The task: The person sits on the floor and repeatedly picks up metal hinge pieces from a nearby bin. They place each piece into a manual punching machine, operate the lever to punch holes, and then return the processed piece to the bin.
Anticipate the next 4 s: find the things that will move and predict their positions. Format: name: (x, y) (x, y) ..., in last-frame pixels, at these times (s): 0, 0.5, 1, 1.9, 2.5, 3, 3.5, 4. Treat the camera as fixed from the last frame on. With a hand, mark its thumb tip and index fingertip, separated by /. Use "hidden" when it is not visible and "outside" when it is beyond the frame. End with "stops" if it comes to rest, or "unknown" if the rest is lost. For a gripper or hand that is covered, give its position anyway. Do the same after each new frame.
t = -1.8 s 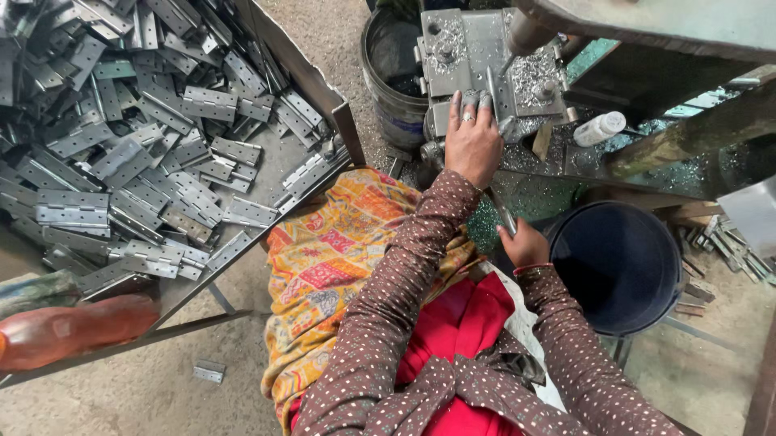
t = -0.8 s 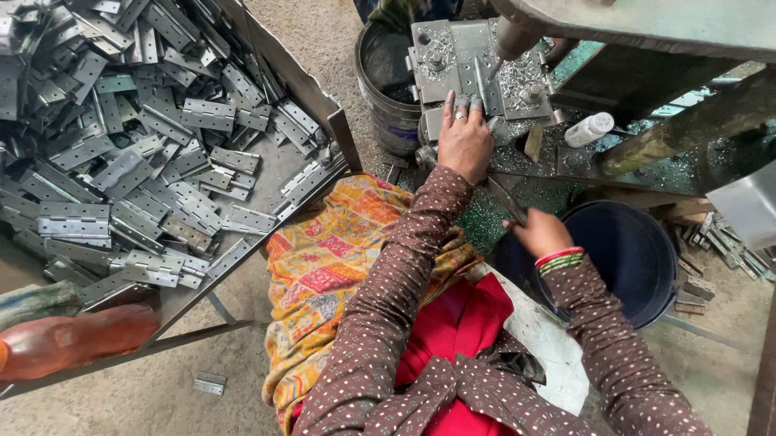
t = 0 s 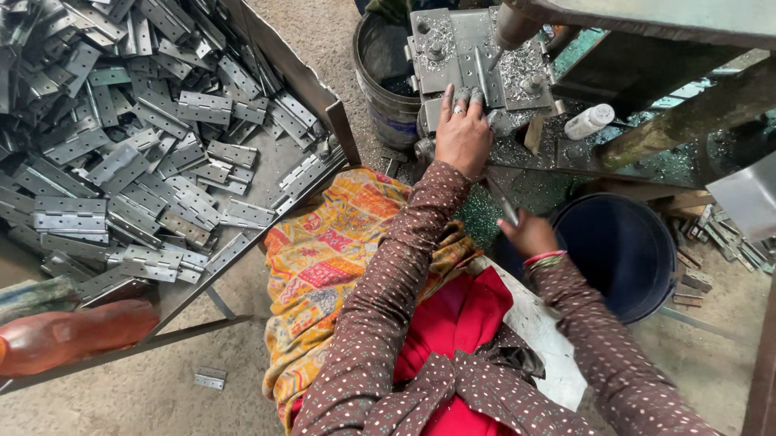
metal machine lever handle: (506, 207) (510, 209) (502, 209) (508, 211) (498, 190) (504, 187) (498, 187) (505, 194)
steel butt hinge: (480, 75) (481, 78) (477, 58) (463, 42) stops
steel butt hinge: hidden hidden hidden hidden hidden (251, 159) (246, 167) (361, 116)
left hand: (486, 123)/(476, 113) (490, 120)/(484, 115) (478, 108)/(473, 98) (461, 132)/(463, 112) (229, 161)/(209, 151) (255, 163)/(245, 151) (243, 177)/(224, 173) (341, 118)/(325, 99)
right hand: (498, 222)/(515, 222) (504, 225)/(523, 225) (500, 221)/(513, 221) (496, 223)/(511, 216) (494, 211)/(514, 213) (499, 209)/(519, 210) (492, 208)/(511, 213) (500, 210)/(520, 206)

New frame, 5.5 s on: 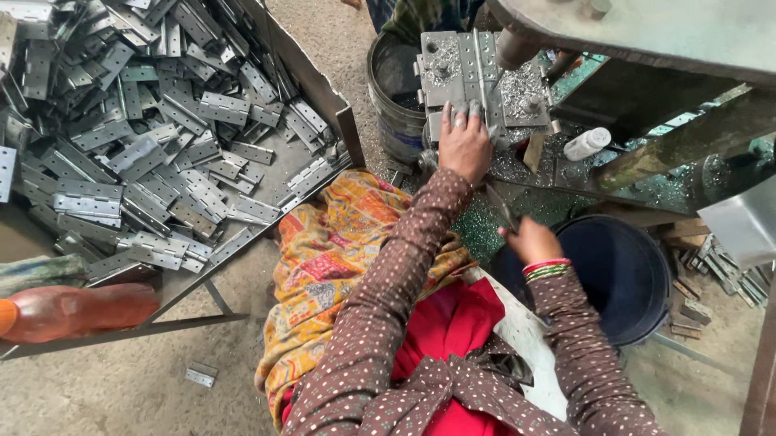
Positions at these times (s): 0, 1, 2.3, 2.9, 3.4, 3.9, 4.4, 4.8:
steel butt hinge: (481, 99) (482, 87) (482, 61) (479, 67) (512, 150) (469, 83) (472, 114) (477, 118)
left hand: (480, 133)/(474, 120) (484, 121)/(476, 110) (479, 99)/(474, 94) (485, 109)/(475, 107) (502, 155)/(500, 140) (487, 94)/(482, 91) (497, 157)/(486, 126) (473, 144)/(459, 119)

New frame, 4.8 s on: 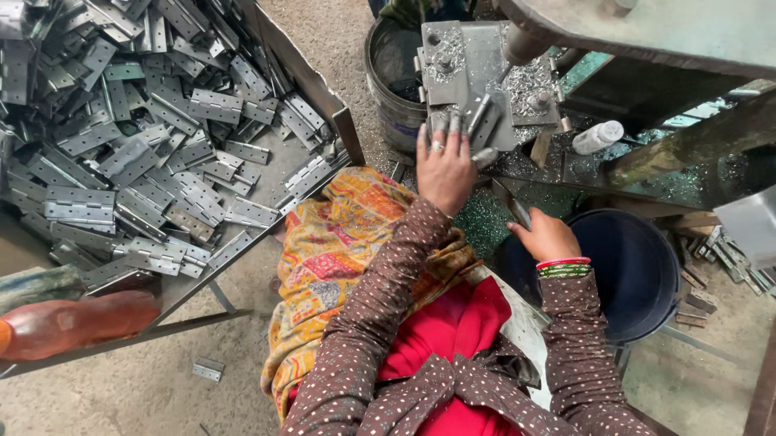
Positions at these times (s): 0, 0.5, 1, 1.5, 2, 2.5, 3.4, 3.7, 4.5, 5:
metal machine lever handle: (515, 208) (515, 209) (506, 221) (503, 220) (514, 204) (505, 215) (508, 210) (507, 214) (505, 195) (503, 192)
steel butt hinge: (478, 120) (488, 102) (488, 100) (487, 86) (484, 69) (486, 65) (483, 57) (470, 48) stops
left hand: (474, 148)/(459, 121) (489, 136)/(484, 119) (488, 133)/(484, 119) (487, 118)/(483, 105) (487, 113)/(482, 108) (484, 116)/(481, 105) (492, 106)/(485, 107) (479, 107)/(479, 110) (244, 201)/(233, 200) (266, 199)/(230, 188)
right hand: (509, 223)/(530, 220) (511, 225)/(532, 223) (500, 231)/(514, 233) (498, 230)/(514, 231) (510, 227)/(528, 225) (503, 229)/(517, 227) (503, 230)/(517, 225) (497, 220)/(513, 217) stops

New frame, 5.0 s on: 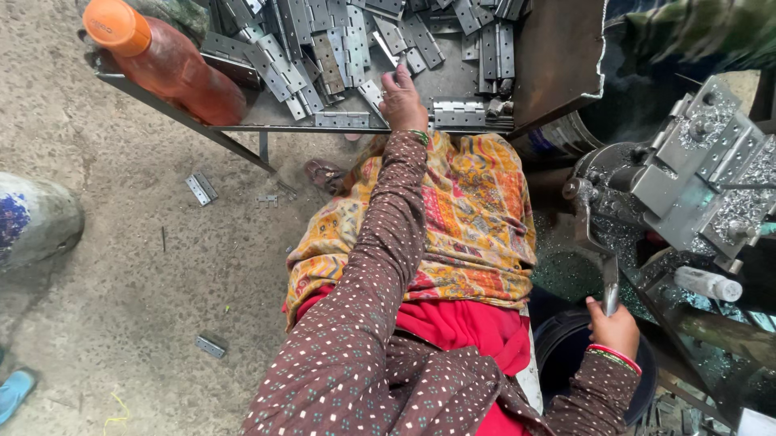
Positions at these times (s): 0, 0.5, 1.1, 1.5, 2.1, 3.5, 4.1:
steel butt hinge: (401, 73) (405, 78) (423, 91) (448, 96) (476, 87) (459, 86) (465, 96)
folded steel hinge: (373, 99) (373, 99) (386, 102) stops
left hand: (411, 102)/(396, 64) (415, 96)/(411, 73) (417, 96)/(416, 86) (446, 95)/(444, 92) (476, 108)/(477, 101) (469, 101)/(459, 84) (458, 101)/(442, 94)

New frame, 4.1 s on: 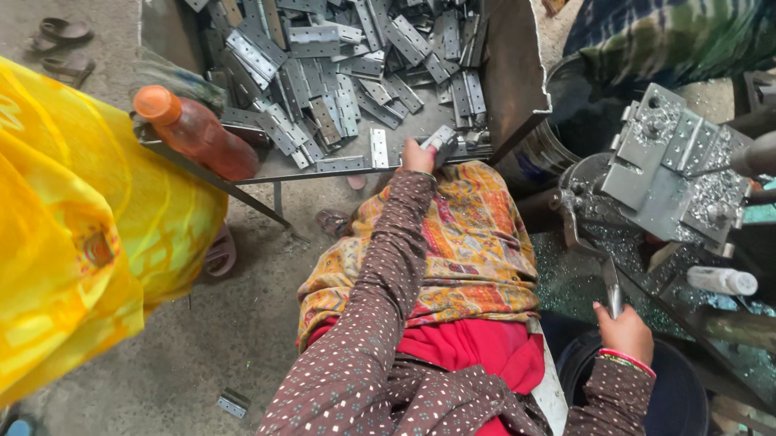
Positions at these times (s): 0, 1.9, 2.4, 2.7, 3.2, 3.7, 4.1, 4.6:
metal machine lever handle: (612, 291) hidden hidden hidden hidden (588, 278) (587, 285) (589, 289)
steel butt hinge: (439, 142) (433, 144) (435, 146) (432, 154) (445, 145) (535, 156) (650, 188) (643, 190)
left hand: (434, 146)/(419, 143) (422, 146)/(421, 146) (422, 147)/(417, 142) (422, 156)/(420, 145) (443, 151)/(443, 133) (527, 168)/(540, 157) (632, 239)/(660, 224) (627, 211)/(630, 195)

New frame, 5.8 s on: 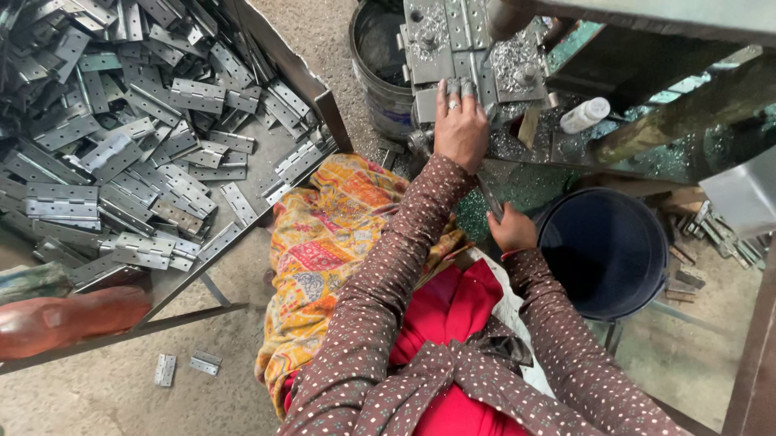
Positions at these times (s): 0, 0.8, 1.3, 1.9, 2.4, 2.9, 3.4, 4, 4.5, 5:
metal machine lever handle: (491, 200) (493, 203) (491, 203) (496, 201) (496, 194) (490, 201) (506, 192) (501, 188) stops
steel butt hinge: (474, 76) (476, 71) (473, 69) (473, 56) (472, 51) (471, 33) (481, 122) (462, 104) (471, 97) (461, 102)
left hand: (474, 112)/(468, 98) (478, 100)/(470, 92) (472, 101)/(467, 90) (471, 94)/(467, 84) (466, 95)/(467, 92) (468, 78)/(466, 74) (481, 153)/(476, 136) (454, 91)/(451, 82) (460, 102)/(457, 72) (451, 121)/(435, 105)
right hand: (487, 216)/(501, 218) (488, 213)/(504, 211) (488, 214)/(502, 213) (492, 215)/(510, 214) (493, 212)/(512, 209) (487, 214)/(502, 211) (500, 198)/(517, 186) (499, 197)/(516, 187) (497, 200)/(514, 191) (497, 202)/(513, 193)

